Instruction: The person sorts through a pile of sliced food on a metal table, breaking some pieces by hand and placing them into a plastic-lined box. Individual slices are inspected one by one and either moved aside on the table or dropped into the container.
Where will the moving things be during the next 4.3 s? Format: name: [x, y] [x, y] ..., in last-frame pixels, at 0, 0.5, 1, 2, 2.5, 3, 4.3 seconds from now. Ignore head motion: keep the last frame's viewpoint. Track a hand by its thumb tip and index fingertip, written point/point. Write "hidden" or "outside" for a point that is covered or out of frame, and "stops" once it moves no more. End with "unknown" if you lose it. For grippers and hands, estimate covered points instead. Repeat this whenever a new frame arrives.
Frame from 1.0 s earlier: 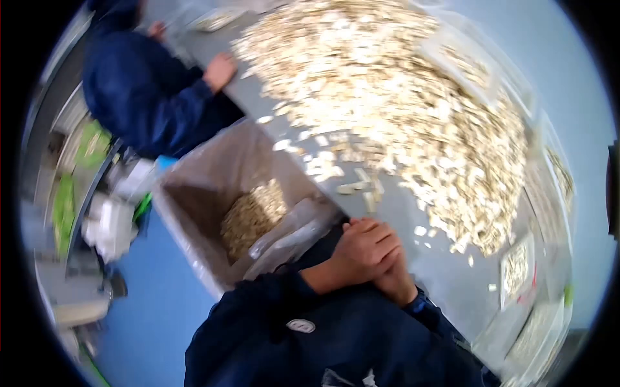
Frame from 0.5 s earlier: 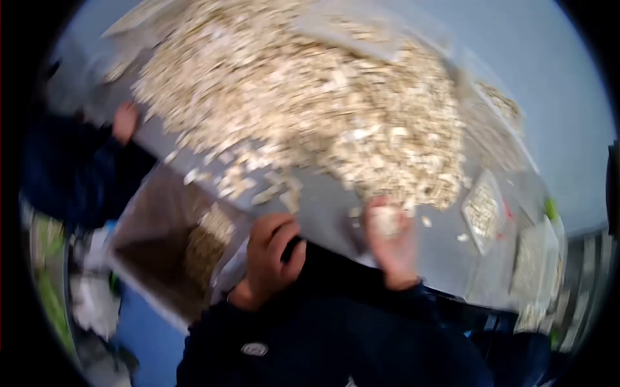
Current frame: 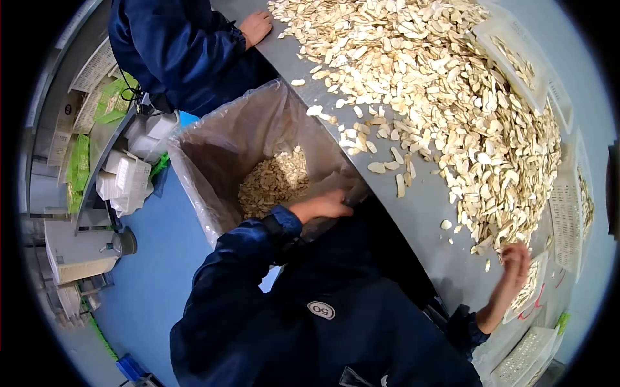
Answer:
small pale oblong slice: hidden [360, 197] [360, 197] [345, 196] [342, 192] stops
left hand: [349, 212]/[351, 196] [344, 202]/[348, 199] [353, 200]/[351, 201] [348, 199]/[355, 192] [348, 190]/[356, 189] [342, 189]/[353, 181] [330, 192]/[334, 192]
right hand: [517, 253]/[511, 249] [361, 230]/[367, 209] [351, 215]/[361, 196] [351, 208]/[354, 203] [351, 206]/[354, 197] [350, 189]/[347, 180] [346, 199]/[347, 185]

